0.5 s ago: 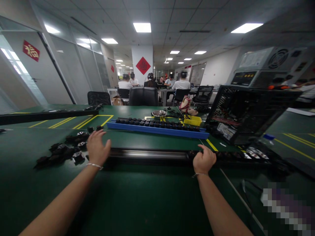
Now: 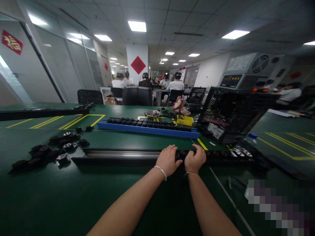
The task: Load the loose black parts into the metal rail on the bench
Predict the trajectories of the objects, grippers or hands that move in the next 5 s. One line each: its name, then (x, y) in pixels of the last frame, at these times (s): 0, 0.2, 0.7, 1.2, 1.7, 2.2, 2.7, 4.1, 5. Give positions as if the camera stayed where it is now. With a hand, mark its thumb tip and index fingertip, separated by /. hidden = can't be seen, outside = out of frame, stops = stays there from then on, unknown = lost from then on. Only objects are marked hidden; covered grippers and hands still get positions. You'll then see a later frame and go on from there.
black plastic socket module: (180, 155) (181, 155) (182, 154) (177, 154) (172, 153) (166, 152) (162, 153) (151, 153) (142, 153)
left hand: (181, 163)/(179, 149) (184, 161)/(182, 150) (184, 157)/(181, 152) (179, 157)/(176, 152) (174, 157)/(172, 152) (169, 157)/(167, 152) (165, 156)/(164, 152) (152, 156)/(152, 150) (143, 155)/(143, 150)

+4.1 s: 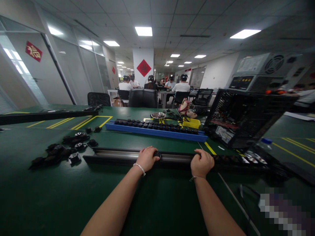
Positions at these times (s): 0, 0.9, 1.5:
black plastic socket module: (157, 155) (148, 154) (141, 154)
left hand: (158, 157)/(158, 151) (149, 157)/(149, 151) (140, 156)/(142, 150)

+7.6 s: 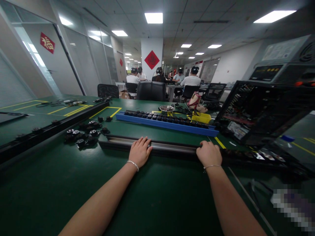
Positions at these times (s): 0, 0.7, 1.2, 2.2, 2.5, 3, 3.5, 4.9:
black plastic socket module: (201, 146) (194, 146) (188, 146) (184, 147) (182, 146) (174, 145) (165, 144) (154, 144)
left hand: (152, 147)/(151, 140) (152, 147)/(151, 140) (151, 147)/(151, 140) (187, 151)/(182, 145) (185, 150)/(181, 145) (177, 150)/(175, 144) (168, 148)/(167, 143) (154, 146)/(154, 140)
right hand: (201, 147)/(200, 145) (193, 146)/(193, 144) (184, 146)/(186, 144) (192, 145)/(189, 143) (190, 147)/(188, 145) stops

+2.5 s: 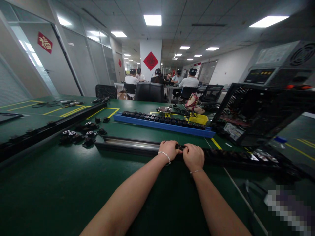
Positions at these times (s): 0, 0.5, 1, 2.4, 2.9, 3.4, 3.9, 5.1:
black plastic socket module: (179, 147) (171, 146) (162, 145) (151, 145) (145, 145) (142, 144) (137, 143) (128, 142)
left hand: (182, 151)/(178, 146) (174, 151)/(171, 145) (165, 149)/(164, 144) (151, 147)/(151, 142) (146, 146)/(146, 141) (142, 146)/(142, 140) (137, 145)/(138, 140) (126, 144)/(128, 139)

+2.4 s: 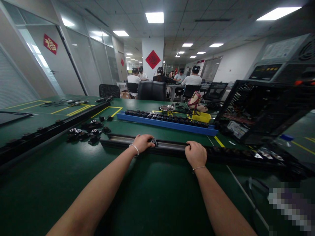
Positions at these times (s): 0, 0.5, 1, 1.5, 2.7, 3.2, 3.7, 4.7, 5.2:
black plastic socket module: (154, 142) (148, 142) (145, 141) (140, 140) (132, 140) (127, 139) (118, 137) (101, 133) (97, 135)
left hand: (154, 144)/(154, 139) (149, 144)/(149, 138) (144, 143)/(145, 138) (140, 143)/(141, 138) (129, 141)/(131, 136) (125, 141)/(127, 135) (117, 139)/(119, 134) (101, 136)/(103, 132) unknown

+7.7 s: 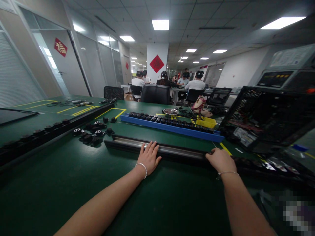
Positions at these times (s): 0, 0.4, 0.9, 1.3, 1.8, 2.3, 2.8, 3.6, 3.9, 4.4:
black plastic socket module: (211, 155) (208, 153) (205, 153) (201, 152) (195, 152) (184, 151) (178, 149) (175, 148) (172, 148) (166, 148)
left hand: (160, 157)/(160, 146) (160, 156)/(160, 148) (160, 156)/(159, 148) (160, 156)/(159, 148) (159, 156)/(159, 148) (164, 157)/(163, 147) (181, 154)/(177, 146) (178, 153)/(175, 147) (176, 153)/(173, 147) (168, 150)/(167, 145)
right hand: (208, 153)/(211, 154) (204, 153)/(208, 153) (200, 152)/(204, 153) (197, 151)/(201, 152) (191, 150)/(195, 151) (181, 151)/(183, 148) (185, 155)/(180, 148) (187, 153)/(183, 151) (187, 154)/(183, 152) (187, 154)/(183, 154)

